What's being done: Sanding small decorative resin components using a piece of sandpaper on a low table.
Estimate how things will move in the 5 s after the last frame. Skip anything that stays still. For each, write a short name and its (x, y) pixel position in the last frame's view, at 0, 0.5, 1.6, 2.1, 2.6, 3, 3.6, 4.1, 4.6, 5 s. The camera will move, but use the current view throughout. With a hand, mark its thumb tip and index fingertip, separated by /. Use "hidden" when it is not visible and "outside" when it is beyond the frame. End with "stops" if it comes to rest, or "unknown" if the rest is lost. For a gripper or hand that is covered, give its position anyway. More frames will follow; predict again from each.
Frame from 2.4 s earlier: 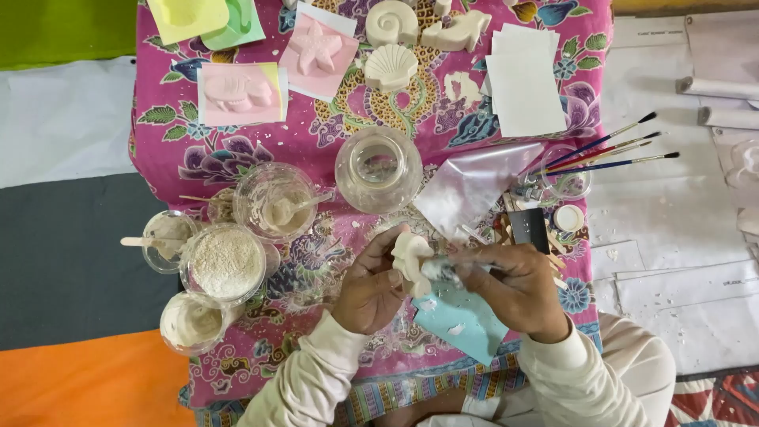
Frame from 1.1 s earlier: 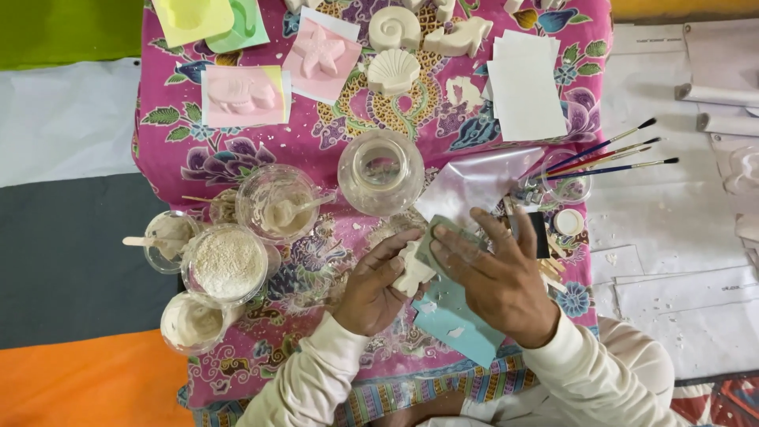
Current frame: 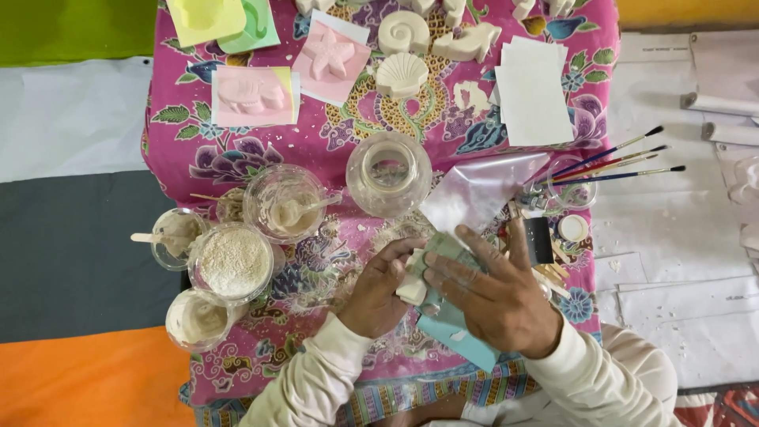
cream fish-shaped cast: (414, 279) (425, 269) (422, 260) (445, 298) (466, 336) (458, 336) (463, 353) (466, 359) (460, 359) (436, 344)
gray-green piece of sandpaper: (444, 263) (478, 240) (503, 250) (521, 313) (504, 338) (498, 332) (505, 334) (515, 329) (543, 286) (531, 303)
left hand: (396, 264)/(423, 244) (406, 263)/(419, 231) (408, 275)/(404, 229) (458, 330)/(436, 277) (480, 357)/(468, 349) (467, 353)/(458, 351) (469, 371)/(465, 371) (477, 377)/(464, 369) (477, 394)/(440, 351) (454, 380)/(408, 336)
right hand: (455, 292)/(429, 275) (510, 262)/(465, 232) (499, 257)/(488, 233) (503, 320)/(512, 304) (487, 337)/(529, 361) (483, 352)/(501, 344) (492, 361)/(498, 347) (499, 362)/(506, 341) (528, 293)/(542, 287) (528, 307)/(537, 290)

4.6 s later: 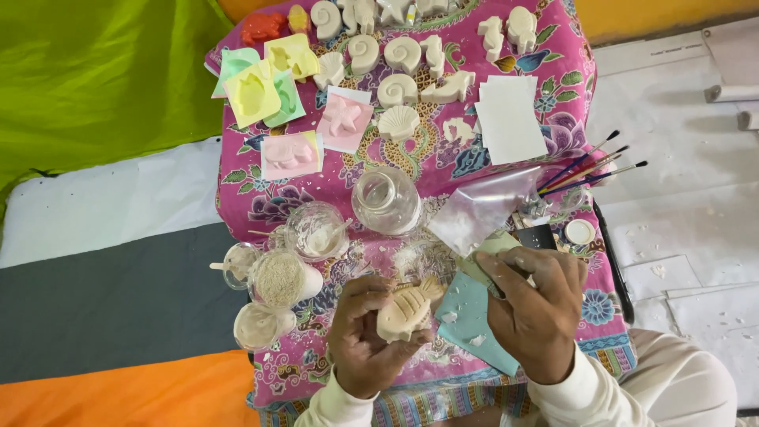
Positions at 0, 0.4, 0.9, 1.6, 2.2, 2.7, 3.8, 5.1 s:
cream fish-shaped cast: (408, 307) (392, 298) (401, 298) (402, 303) (392, 302) (376, 287) (405, 284) (399, 286)
gray-green piece of sandpaper: (487, 257) (479, 272) (463, 298) (435, 306) (463, 301) (476, 300) (442, 315) (444, 313)
left hand: (426, 336)/(389, 299) (405, 324)/(372, 292) (413, 306)/(394, 296) (409, 313)/(397, 318) (410, 310)/(383, 302) (381, 304)/(380, 263) (401, 305)/(393, 264) (394, 306)/(388, 267)
right hand: (480, 266)/(482, 257) (483, 278)/(478, 259) (453, 305)/(453, 287) (436, 325)/(426, 294) (465, 301)/(446, 290) (512, 264)/(439, 272) (430, 304)/(422, 294) (434, 301)/(459, 291)

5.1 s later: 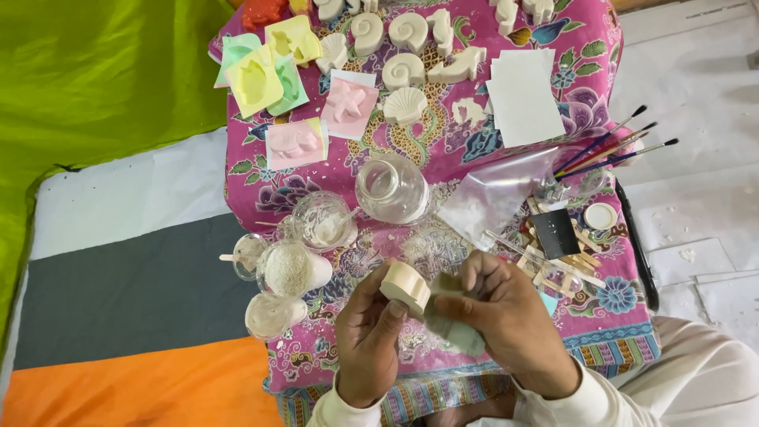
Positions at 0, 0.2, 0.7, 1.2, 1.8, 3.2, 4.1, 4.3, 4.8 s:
cream fish-shaped cast: (406, 287) (406, 286) (405, 287) (405, 290) (400, 290) (402, 295) (402, 317) (411, 318) (417, 309)
gray-green piece of sandpaper: (453, 316) (452, 322) (451, 317) (449, 332) (454, 317) (453, 326) (489, 301) (484, 310) (450, 365)
left hand: (399, 308)/(394, 266) (400, 308)/(393, 266) (399, 308)/(393, 266) (399, 311)/(392, 269) (395, 310)/(388, 267) (400, 309)/(394, 268) (426, 330)/(390, 310) (431, 325)/(394, 310) (428, 320)/(406, 311)
right hand: (443, 303)/(470, 293) (440, 314)/(466, 302) (441, 308)/(471, 299) (438, 329)/(462, 309) (444, 310)/(472, 302) (442, 321)/(464, 313) (486, 302)/(481, 288) (488, 310)/(480, 301) (457, 352)/(455, 349)

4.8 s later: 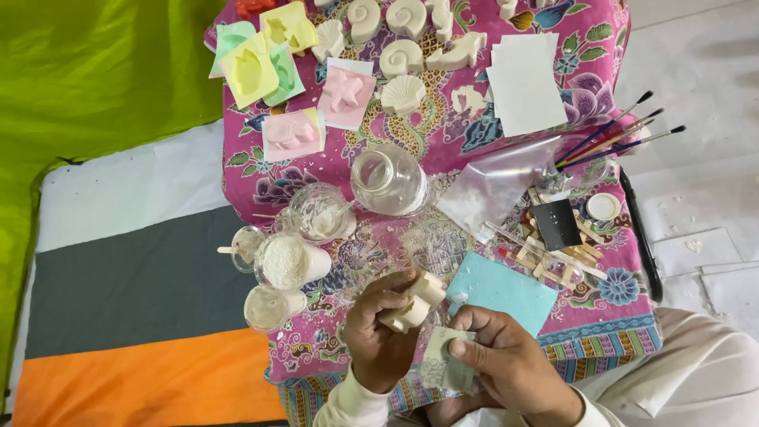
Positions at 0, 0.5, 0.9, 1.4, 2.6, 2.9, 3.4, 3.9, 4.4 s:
cream fish-shaped cast: (414, 302) (420, 306) (423, 308) (423, 308) (427, 280) (414, 283) (424, 288) (431, 292) (432, 296)
gray-green piece of sandpaper: (447, 358) (443, 352) (445, 352) (449, 352) (441, 319) (485, 270) (482, 283) stops
left hand: (424, 313)/(402, 304) (436, 321)/(407, 320) (439, 327)/(412, 323) (437, 320)/(413, 324) (434, 292)/(408, 289) (434, 290)/(408, 269) (436, 298)/(422, 274) (441, 297)/(431, 282) (442, 303)/(431, 287)
right hand: (454, 345)/(452, 342) (442, 324)/(439, 334) (443, 323)/(427, 319) (447, 323)/(446, 326) (446, 301)/(441, 308) (502, 265)/(501, 260) (480, 279)/(476, 273) (462, 277)/(465, 273) (464, 279)/(469, 267)

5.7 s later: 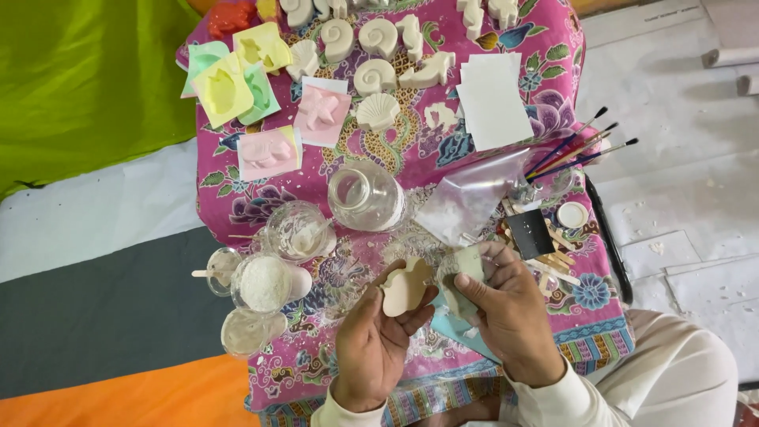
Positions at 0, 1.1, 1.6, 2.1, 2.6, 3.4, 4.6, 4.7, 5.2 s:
cream fish-shaped cast: (406, 287) (422, 297) (427, 295) (428, 296) (426, 296) (419, 289) (415, 294) (417, 297) (415, 304)
gray-green piece of sandpaper: (461, 280) (477, 270) (466, 282) (451, 292) (462, 281) (457, 275) (434, 287) (437, 289) (429, 300)
left hand: (371, 290)/(404, 261) (455, 338)/(423, 282) (458, 334)/(425, 282) (465, 335)/(432, 285) (442, 329)/(423, 268) (447, 322)/(418, 277) (406, 312)/(412, 274) (408, 314)/(417, 273) (408, 316)/(422, 280)
right hand: (462, 278)/(469, 254) (477, 296)/(494, 289) (475, 298)/(474, 279) (462, 304)/(463, 298) (474, 302)/(477, 274) (479, 286)/(467, 273) (451, 318)/(427, 297) (454, 315)/(431, 299) (440, 330)/(424, 323)

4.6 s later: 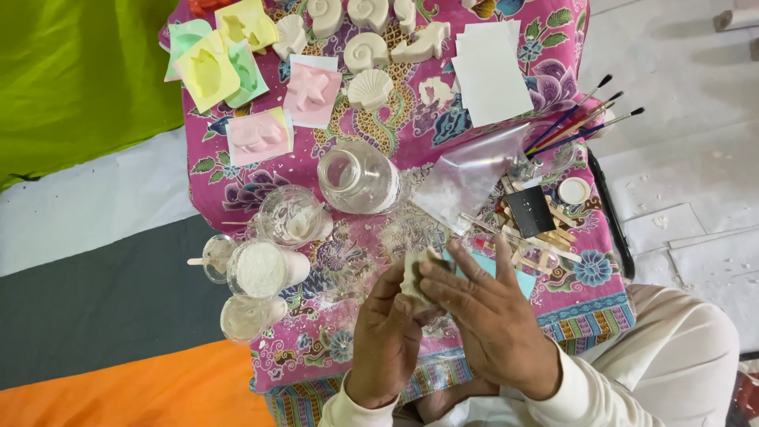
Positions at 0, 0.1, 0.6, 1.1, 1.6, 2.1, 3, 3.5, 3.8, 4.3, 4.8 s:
cream fish-shaped cast: (413, 282) (415, 285) (413, 293) (420, 281) (417, 284) (421, 291) (445, 278) (453, 278) (455, 271) (452, 274) (458, 279)
gray-green piece of sandpaper: (432, 275) (435, 277) (427, 288) (481, 227) (439, 265) (443, 266) (502, 231) (502, 237) (479, 251) (474, 274) (480, 247)
left hand: (403, 301)/(409, 262) (405, 303)/(414, 261) (405, 306)/(420, 268) (396, 300)/(408, 254) (408, 305)/(409, 263) (408, 312)/(411, 270) (418, 292)/(434, 251) (431, 298)/(436, 262) (452, 308)/(452, 270) (459, 316)/(457, 288) (458, 320)/(460, 292)
right hand: (449, 307)/(425, 286) (453, 303)/(429, 288) (439, 319)/(422, 312) (492, 258)/(476, 238) (455, 300)/(431, 275) (470, 293)/(438, 268) (522, 268)/(501, 240) (508, 264)/(486, 247) (486, 288)/(467, 260) (487, 305)/(467, 275) (487, 278)/(467, 248)

